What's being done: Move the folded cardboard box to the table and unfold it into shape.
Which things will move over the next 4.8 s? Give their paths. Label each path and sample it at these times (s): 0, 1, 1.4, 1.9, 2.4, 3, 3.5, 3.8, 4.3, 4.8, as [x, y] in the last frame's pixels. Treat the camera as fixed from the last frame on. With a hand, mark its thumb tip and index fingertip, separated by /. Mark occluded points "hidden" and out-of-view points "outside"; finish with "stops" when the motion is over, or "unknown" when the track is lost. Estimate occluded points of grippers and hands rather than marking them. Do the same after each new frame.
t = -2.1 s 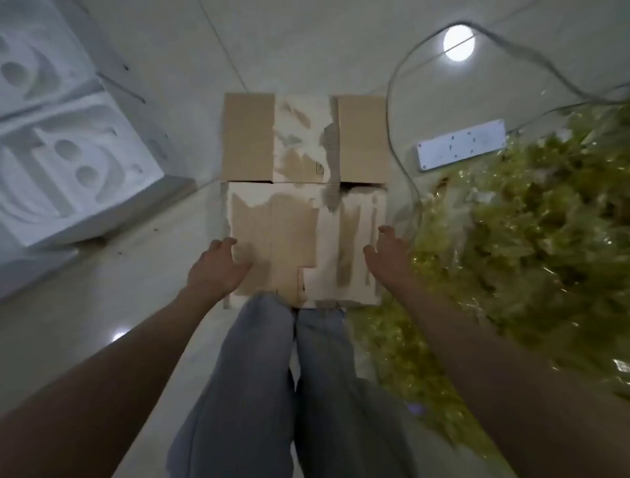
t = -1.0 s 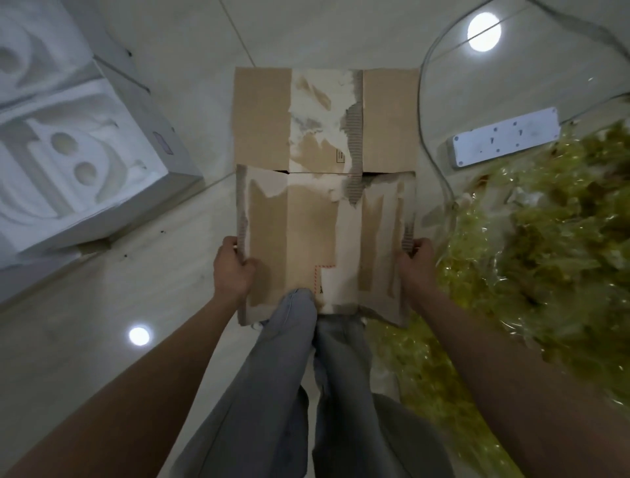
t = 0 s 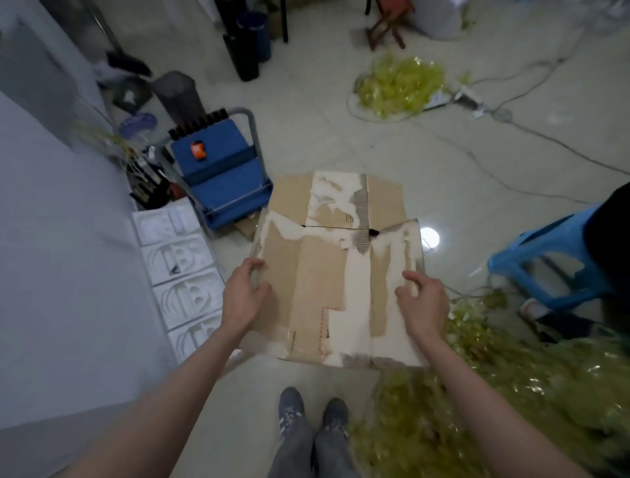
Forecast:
brown cardboard box: [337, 264] outside outside outside outside outside outside outside outside outside
left hand: [265, 283]/[263, 262] outside outside outside outside outside outside outside outside outside
right hand: [400, 286]/[404, 272] outside outside outside outside outside outside outside outside outside

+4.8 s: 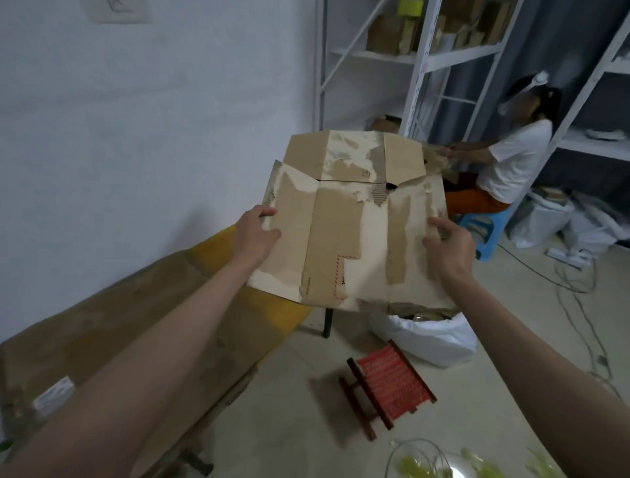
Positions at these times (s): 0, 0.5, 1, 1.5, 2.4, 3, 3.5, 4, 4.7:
brown cardboard box: [352, 217] [348, 191] [300, 200] [257, 233] [211, 284] [221, 278] [221, 282] [224, 242] [224, 233]
left hand: [277, 229]/[273, 210] [294, 204]/[291, 192] [261, 230]/[254, 219] [227, 278]/[217, 269] [186, 339]/[174, 330] [206, 332]/[185, 324] [198, 330]/[200, 332] [192, 253]/[204, 263] [206, 237]/[209, 232]
right hand: [427, 237]/[431, 217] [400, 196]/[400, 184] [343, 189]/[340, 186] [298, 217]/[296, 214] [269, 273]/[256, 270] [280, 267]/[274, 260] [278, 271]/[274, 266] [188, 242]/[199, 249] [223, 214]/[224, 209]

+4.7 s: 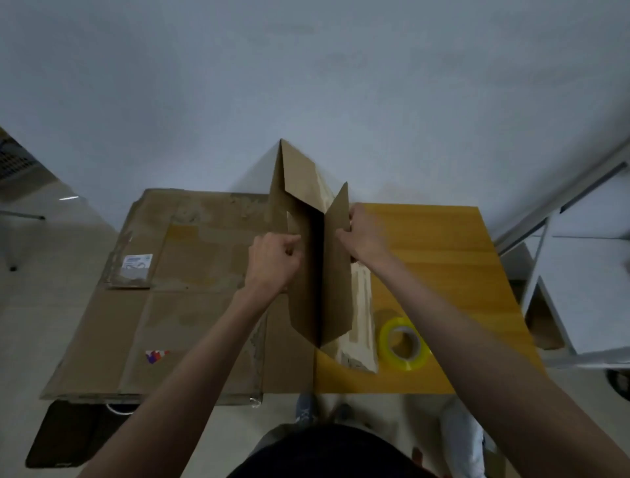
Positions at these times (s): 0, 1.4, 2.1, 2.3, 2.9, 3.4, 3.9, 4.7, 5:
brown cardboard box: [320, 256] [330, 238] [321, 228] [320, 227] [336, 232] [339, 237] [334, 235] [331, 238] [329, 239]
left hand: [292, 250]/[303, 243] [261, 231]/[245, 193] [249, 187]/[256, 151] [258, 182]/[262, 147] [285, 179]/[288, 174] [265, 202]/[278, 202] [279, 239]/[265, 204] [305, 204]/[287, 158] [292, 238]/[284, 210]
right hand: [339, 228]/[347, 221] [423, 242]/[463, 212] [395, 234]/[406, 223] [377, 236]/[379, 224] [417, 210]/[384, 237] [430, 204]/[392, 229] [399, 237]/[402, 215] [391, 244]/[408, 202] [390, 244]/[396, 203]

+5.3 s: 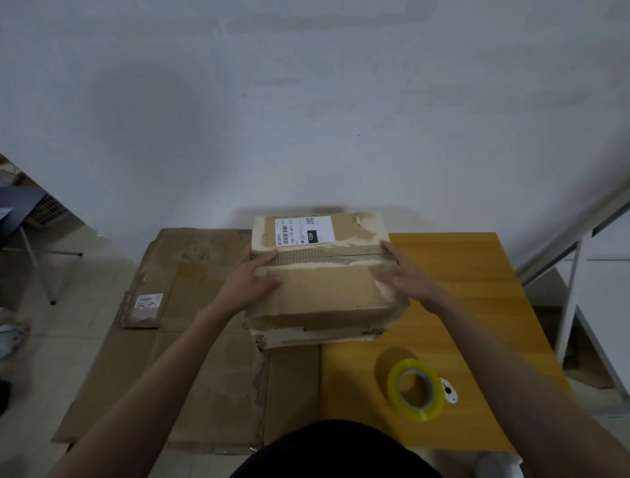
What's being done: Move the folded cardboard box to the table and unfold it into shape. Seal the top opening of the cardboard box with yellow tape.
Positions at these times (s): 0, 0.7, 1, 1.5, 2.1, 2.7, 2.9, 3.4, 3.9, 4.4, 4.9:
brown cardboard box: [323, 278] [387, 275] [416, 269] [414, 272] [422, 277] [420, 282] stops
yellow tape roll: [415, 389] [415, 389] [415, 389] [415, 389] [415, 389] [415, 389] [415, 389] [415, 383] [409, 393] [411, 397] [407, 401]
left hand: [280, 277]/[276, 250] [347, 266]/[345, 239] [374, 264]/[372, 239] [380, 261]/[373, 232] [417, 290]/[420, 260] [395, 393]/[394, 367] [377, 412]/[376, 387] [365, 407]/[367, 384] [391, 393]/[392, 364] [403, 398]/[409, 382] [387, 387]/[392, 373]
right hand: [374, 268]/[382, 241] [442, 272]/[458, 246] [471, 264]/[488, 240] [469, 266]/[487, 242] [498, 293]/[505, 263] [469, 408]/[467, 385] [437, 422]/[434, 398] [419, 411]/[409, 392] [434, 416]/[427, 396] [427, 410]/[423, 389] [419, 418]/[415, 401]

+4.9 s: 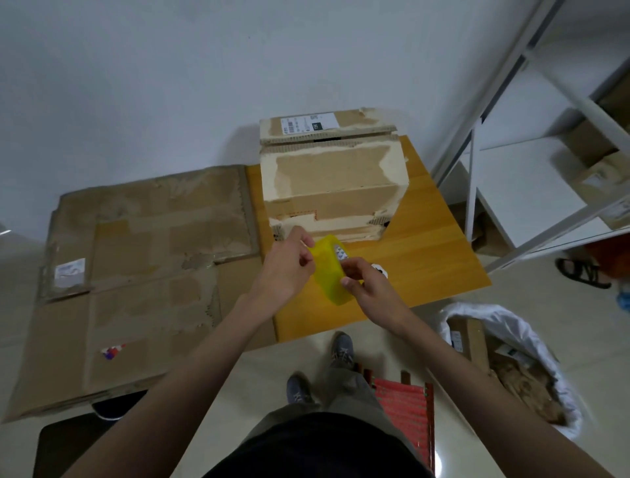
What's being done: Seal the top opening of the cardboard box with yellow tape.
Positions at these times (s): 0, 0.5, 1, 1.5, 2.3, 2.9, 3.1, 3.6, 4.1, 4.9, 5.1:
yellow tape roll: [332, 269] [341, 276] [335, 275] [337, 276] [329, 276] [324, 267] [322, 252] [328, 263] [340, 246] [367, 194] [370, 140]
left hand: [312, 261]/[313, 247] [318, 259]/[321, 246] [314, 257]/[317, 261] [317, 274]/[315, 271] [323, 256]/[320, 253] [306, 228]/[308, 234] [302, 211]/[301, 218] [318, 215]/[309, 218] [321, 191]/[316, 192] [310, 95]/[302, 97] [278, 50]/[273, 55]
right hand: [342, 277]/[337, 266] [353, 277]/[351, 266] [344, 276]/[343, 264] [346, 279]/[343, 266] [341, 271]/[339, 260] [340, 239]/[335, 241] [336, 220]/[332, 223] [333, 236]/[332, 242] [329, 255]/[342, 236] [361, 197]/[360, 177] [366, 146]/[370, 110]

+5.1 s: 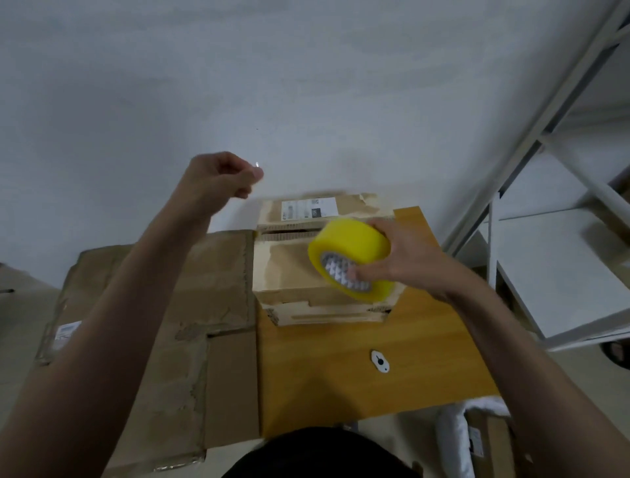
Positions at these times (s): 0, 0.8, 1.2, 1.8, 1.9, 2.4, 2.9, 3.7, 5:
brown cardboard box: [327, 258] [327, 258] [327, 258] [327, 258] [327, 258] [335, 255] [338, 256] [342, 252] [341, 265]
yellow tape roll: [351, 259] [334, 220] [323, 219] [320, 221] [315, 217] [321, 218] [324, 217] [323, 215] [346, 236]
left hand: [261, 173]/[255, 178] [245, 221]/[244, 222] [246, 238]/[243, 240] [258, 246]/[255, 248] [257, 244]/[251, 243] [280, 246]/[260, 230] [290, 251]/[278, 223] [295, 241]/[289, 217] [325, 285]/[308, 247]
right hand: [344, 272]/[351, 232] [339, 227]/[337, 196] [328, 225]/[336, 202] [326, 225]/[325, 194] [326, 224]/[327, 196] [327, 221]/[335, 199] [332, 221]/[338, 197] [332, 219]/[338, 197] [353, 243]/[351, 211]

